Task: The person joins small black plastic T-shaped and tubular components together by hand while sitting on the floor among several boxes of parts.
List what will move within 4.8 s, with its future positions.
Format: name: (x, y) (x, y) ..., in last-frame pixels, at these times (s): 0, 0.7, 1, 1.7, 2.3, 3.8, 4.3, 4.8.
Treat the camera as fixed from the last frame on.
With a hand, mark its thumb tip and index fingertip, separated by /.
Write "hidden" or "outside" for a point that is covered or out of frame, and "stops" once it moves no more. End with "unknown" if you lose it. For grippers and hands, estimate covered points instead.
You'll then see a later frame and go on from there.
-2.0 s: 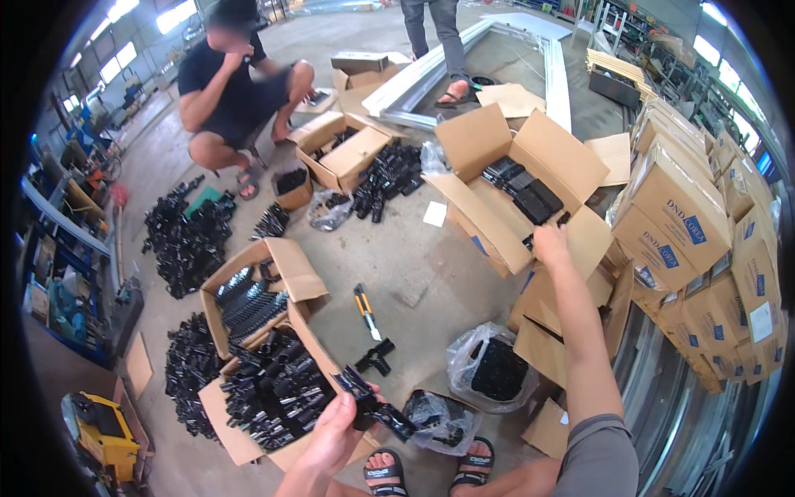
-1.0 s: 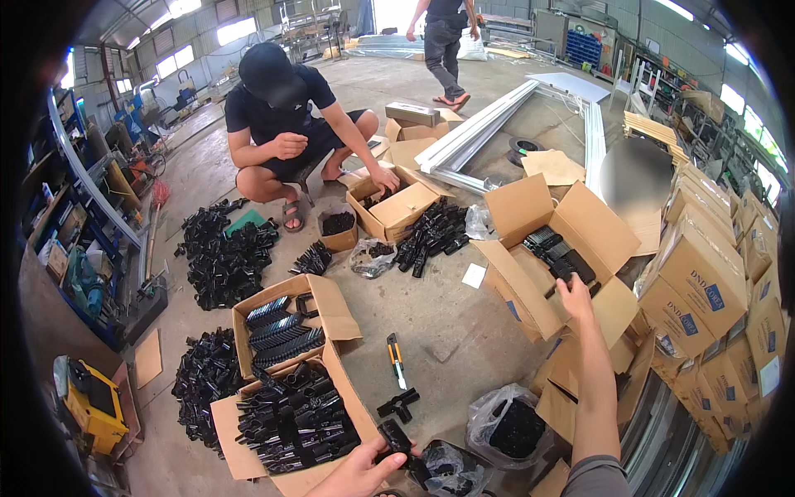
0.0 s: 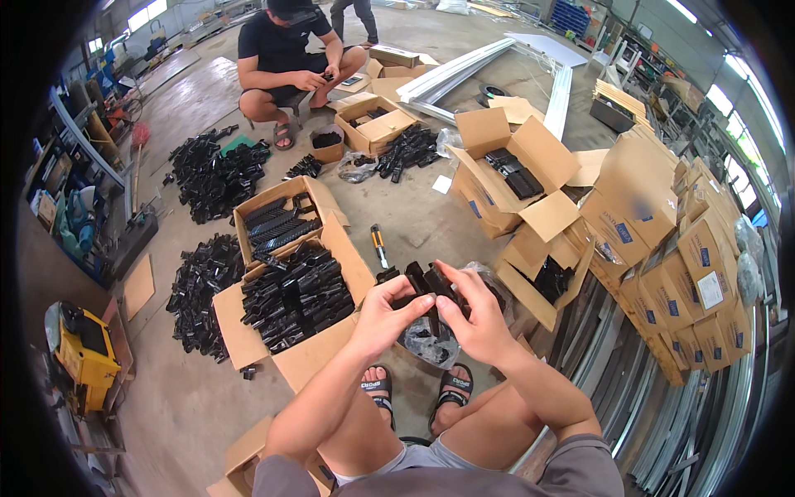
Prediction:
black T-shaped pipe joint: (420, 286) (416, 305) (424, 300) (441, 304) (442, 304) (409, 289) (418, 287) (428, 286)
black half-tube clamp piece: (441, 285) (432, 293) (442, 291) (457, 297) (461, 297) (412, 282) (419, 277) (437, 277)
left hand: (432, 300)/(433, 282) (431, 320)/(416, 292) (437, 315)/(428, 287) (451, 320)/(450, 293) (453, 318)/(450, 292) (415, 302)/(413, 278) (419, 294)/(421, 270) (439, 305)/(436, 274)
right hand: (442, 301)/(444, 266) (437, 312)/(431, 285) (443, 310)/(442, 284) (461, 312)/(461, 286) (461, 310)/(461, 282) (477, 313)/(476, 308) (466, 280)/(456, 272) (453, 289)/(452, 279)

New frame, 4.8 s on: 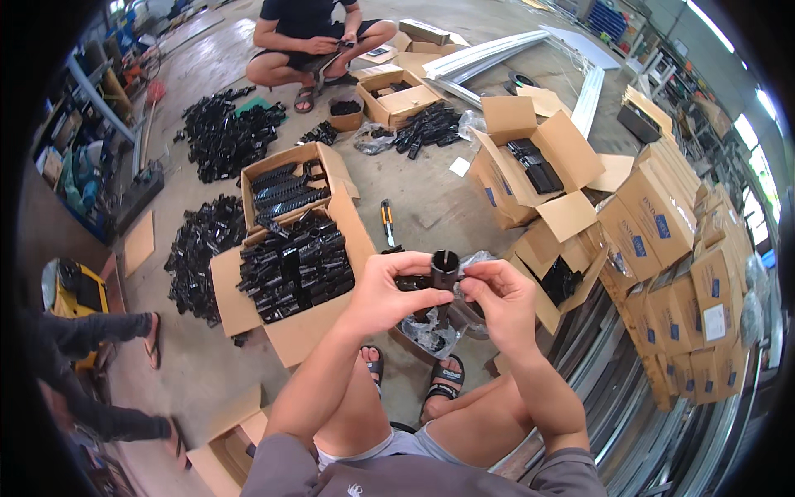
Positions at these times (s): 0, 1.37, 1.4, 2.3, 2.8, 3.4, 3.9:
black T-shaped pipe joint: (436, 278) (456, 286) (456, 286) (467, 300) (426, 270) (410, 273) (413, 264)
black half-tube clamp piece: (447, 270) (470, 271) (470, 271) (476, 297) (440, 286) (429, 291) (438, 286)
left hand: (446, 300)/(446, 265) (453, 279)/(458, 269) (453, 277)/(459, 268) (458, 286)/(468, 286) (412, 254)/(431, 256) (398, 261)/(404, 259) (399, 262)/(397, 251)
right hand: (463, 284)/(462, 274) (470, 278)/(467, 273) (470, 277)/(467, 272) (473, 280)/(477, 264) (465, 291)/(468, 292) (422, 333)/(426, 332) (448, 317)/(450, 314)

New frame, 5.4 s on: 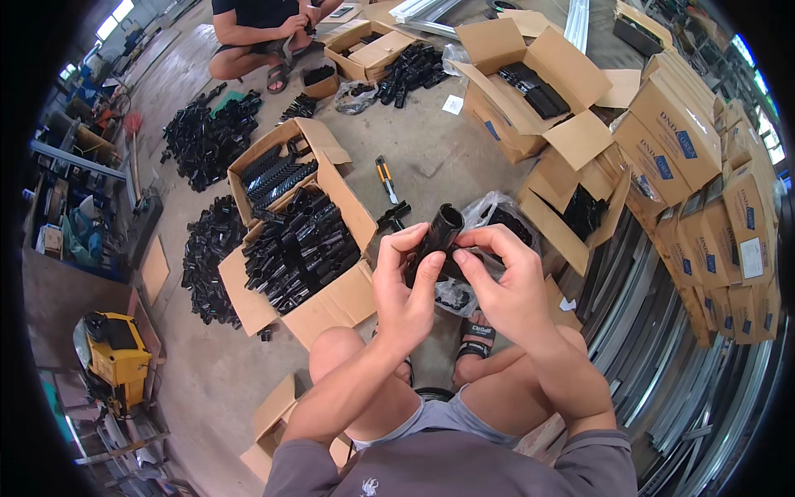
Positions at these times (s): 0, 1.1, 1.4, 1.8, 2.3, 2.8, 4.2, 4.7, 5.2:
black T-shaped pipe joint: (435, 242) (434, 244) (436, 244) (432, 244) (431, 244) (431, 242) (433, 245) (453, 239) (451, 239)
black half-tube clamp piece: (447, 231) (446, 233) (450, 233) (444, 232) (442, 233) (441, 231) (457, 251) (485, 240) (480, 246)
left hand: (437, 254)/(425, 232) (437, 258)/(423, 235) (439, 259)/(426, 236) (433, 259)/(419, 237) (432, 261)/(418, 239) (428, 259)/(416, 240) (419, 238)/(420, 223) (449, 275)/(447, 234) (449, 277)/(448, 240)
right hand: (462, 257)/(464, 243) (460, 255)/(465, 245) (459, 252)/(463, 245) (456, 260)/(462, 249) (458, 252)/(459, 242) (452, 258)/(456, 244) (451, 263)/(456, 236) (479, 248)/(476, 229) (475, 254)/(474, 232)

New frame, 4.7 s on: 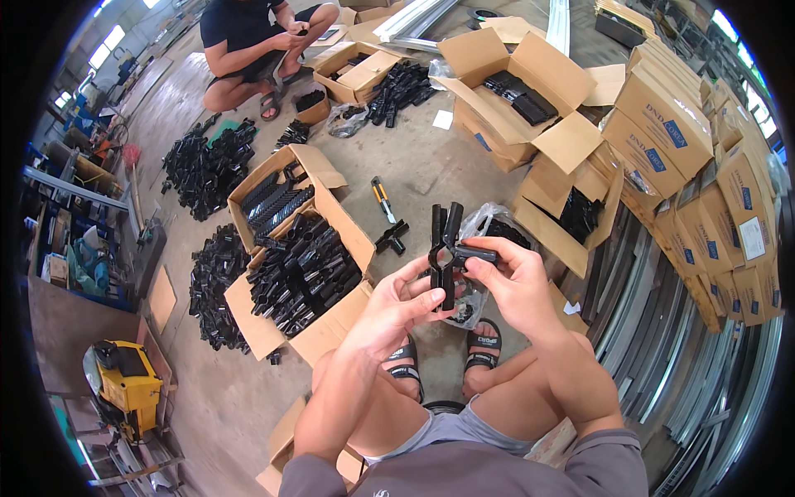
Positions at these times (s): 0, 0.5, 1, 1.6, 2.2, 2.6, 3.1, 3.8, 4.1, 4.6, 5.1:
black T-shaped pipe joint: (445, 256) (443, 256) (444, 257) (446, 261) (449, 260) (445, 257) (402, 257) (420, 253) (421, 253) (426, 262) (427, 273)
black half-tube clamp piece: (476, 255) (472, 260) (472, 263) (472, 265) (476, 268) (468, 269) (419, 251) (437, 249) (440, 246) hidden hidden
left hand: (443, 291)/(440, 251) (443, 292)/(441, 257) (443, 293)/(439, 259) (444, 296)/(445, 270) (449, 297)/(447, 272) (433, 292)/(428, 262) (379, 278)/(379, 252) (397, 274)/(400, 247) (400, 275)/(402, 245) (414, 277)/(415, 241) (422, 285)/(417, 248)
right hand: (470, 262)/(467, 244) (467, 269)/(465, 247) (467, 271)/(465, 250) (469, 274)/(467, 250) (471, 276)/(471, 251) (473, 275)/(474, 240) (505, 256)/(505, 252) (494, 265)/(495, 262) (495, 267)/(496, 264) (449, 254)/(447, 245) (434, 270)/(432, 268)

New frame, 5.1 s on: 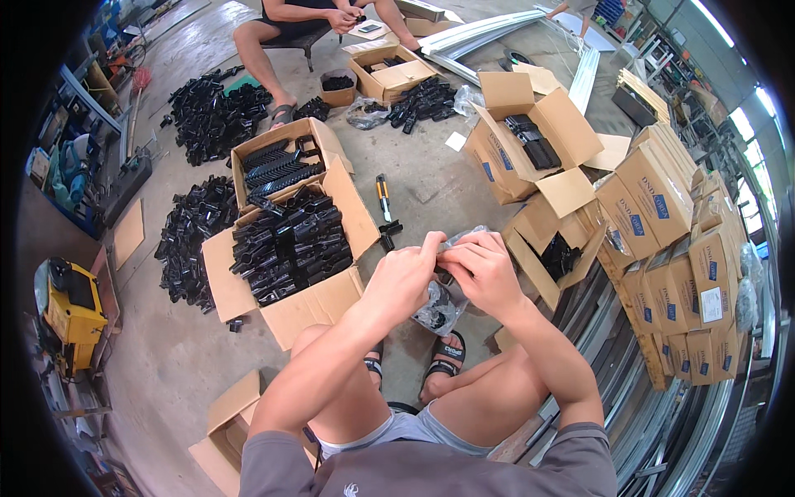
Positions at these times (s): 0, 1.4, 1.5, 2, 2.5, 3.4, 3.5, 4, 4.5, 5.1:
black T-shaped pipe joint: (440, 265) (410, 190) (409, 191) (420, 193) (409, 193) stops
left hand: (430, 276)/(439, 240) (398, 218)/(405, 210) (397, 221)/(406, 213) (409, 223)/(413, 217) (401, 221)/(407, 215) (408, 227)/(397, 215) stops
right hand: (451, 263)/(449, 260) (421, 317)/(419, 312) (417, 317)/(417, 312) (418, 315)/(424, 312) (428, 304)/(431, 304) (431, 220)/(436, 211) stops

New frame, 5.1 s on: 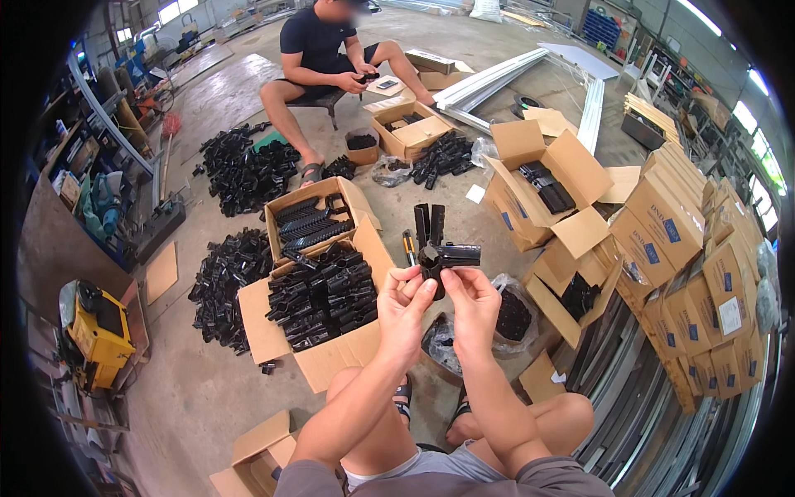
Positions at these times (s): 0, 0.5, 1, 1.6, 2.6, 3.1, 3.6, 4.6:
black T-shaped pipe joint: (432, 253) (435, 253) (439, 250) (440, 247) (441, 249) (439, 252) (440, 252) (431, 285)
right hand: (447, 275)/(450, 266) (447, 276)/(448, 269) (451, 275)/(451, 266) (452, 274)/(452, 265) (451, 277)/(452, 266) (452, 278)/(451, 269) (463, 279)/(458, 276) (550, 339)/(546, 337)

